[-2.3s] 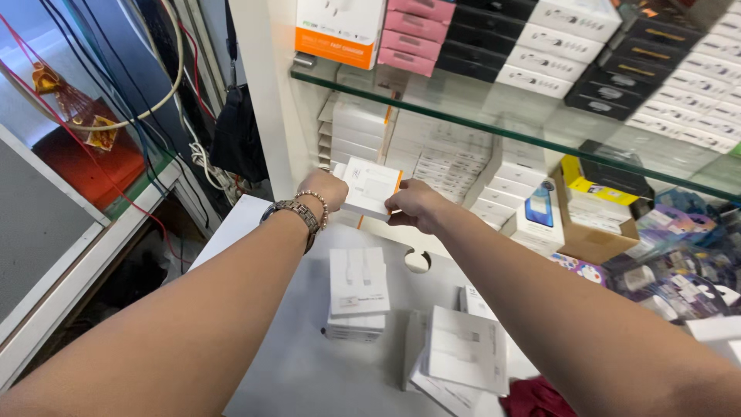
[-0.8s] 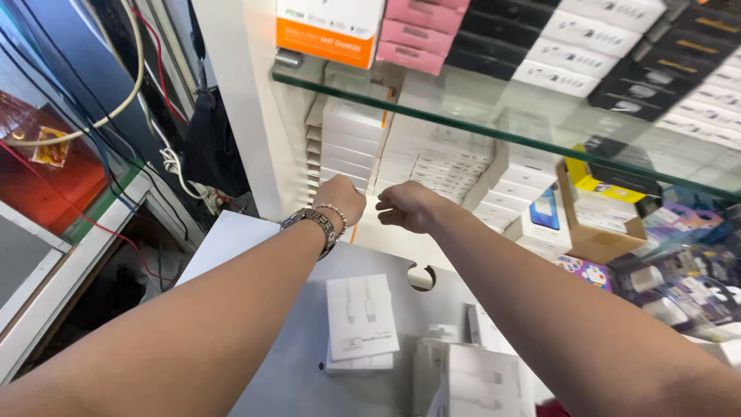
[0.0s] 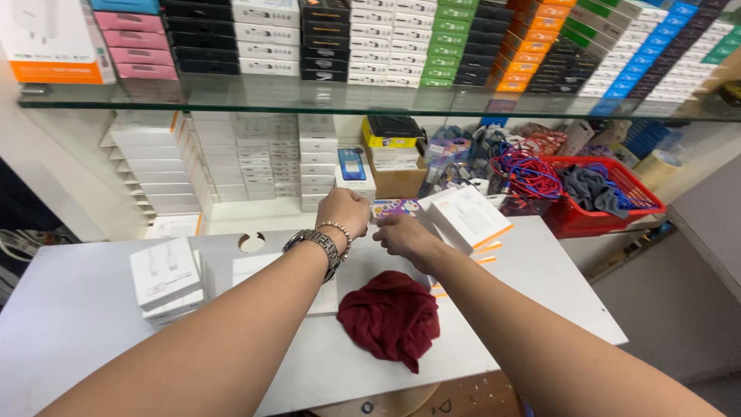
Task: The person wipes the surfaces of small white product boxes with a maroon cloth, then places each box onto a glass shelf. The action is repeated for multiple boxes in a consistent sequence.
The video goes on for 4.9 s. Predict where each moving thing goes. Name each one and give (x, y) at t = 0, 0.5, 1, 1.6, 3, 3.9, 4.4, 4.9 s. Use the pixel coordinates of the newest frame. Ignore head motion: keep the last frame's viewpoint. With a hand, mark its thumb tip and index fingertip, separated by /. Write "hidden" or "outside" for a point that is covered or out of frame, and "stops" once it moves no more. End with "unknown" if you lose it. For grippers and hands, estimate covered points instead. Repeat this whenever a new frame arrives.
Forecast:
white box with orange stripe: (468, 217) (479, 222) (463, 215) (469, 188) hidden (348, 219) (260, 195) (190, 201)
maroon cloth: (389, 317) (408, 330) (556, 225) (523, 175) (376, 200) (385, 323) stops
left hand: (364, 199)/(363, 211) (469, 200)/(447, 229) (474, 215)/(453, 219) (483, 186)/(473, 177) (369, 181)/(397, 172) (331, 206)/(316, 215) (220, 198)/(219, 193) (159, 212)/(161, 214)
right hand: (378, 231)/(374, 225) (430, 339)/(427, 303) (592, 224)/(597, 209) (551, 163)/(574, 144) (411, 231)/(435, 181) (379, 232)/(367, 242) (279, 202)/(280, 203) (202, 203)/(205, 202)

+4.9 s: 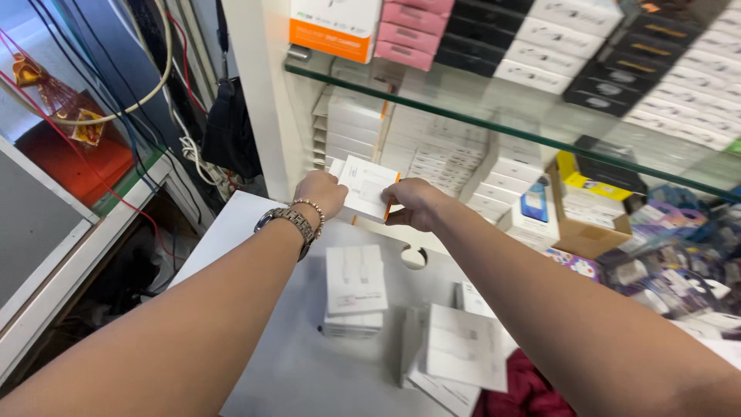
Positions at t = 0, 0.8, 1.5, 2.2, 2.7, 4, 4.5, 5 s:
white box with orange stripe: (367, 188) (348, 212) (341, 200) stops
white box with orange stripe: (740, 386) (740, 386) (740, 386) (728, 370) (684, 312) (679, 284) (685, 310) (647, 303)
maroon cloth: (528, 392) (528, 392) (528, 392) (528, 392) (528, 392) (652, 261) (645, 285) (634, 280)
left hand: (340, 192)/(339, 193) (340, 208)/(329, 208) (444, 185)/(440, 187) (719, 339)/(678, 339) (686, 294)/(651, 288) (717, 319)/(677, 281) (707, 322)/(676, 283) (690, 292)/(654, 267)
right hand: (383, 197)/(381, 193) (352, 203)/(363, 210) (448, 179)/(432, 185) outside outside/(736, 332) outside outside outside/(729, 259)

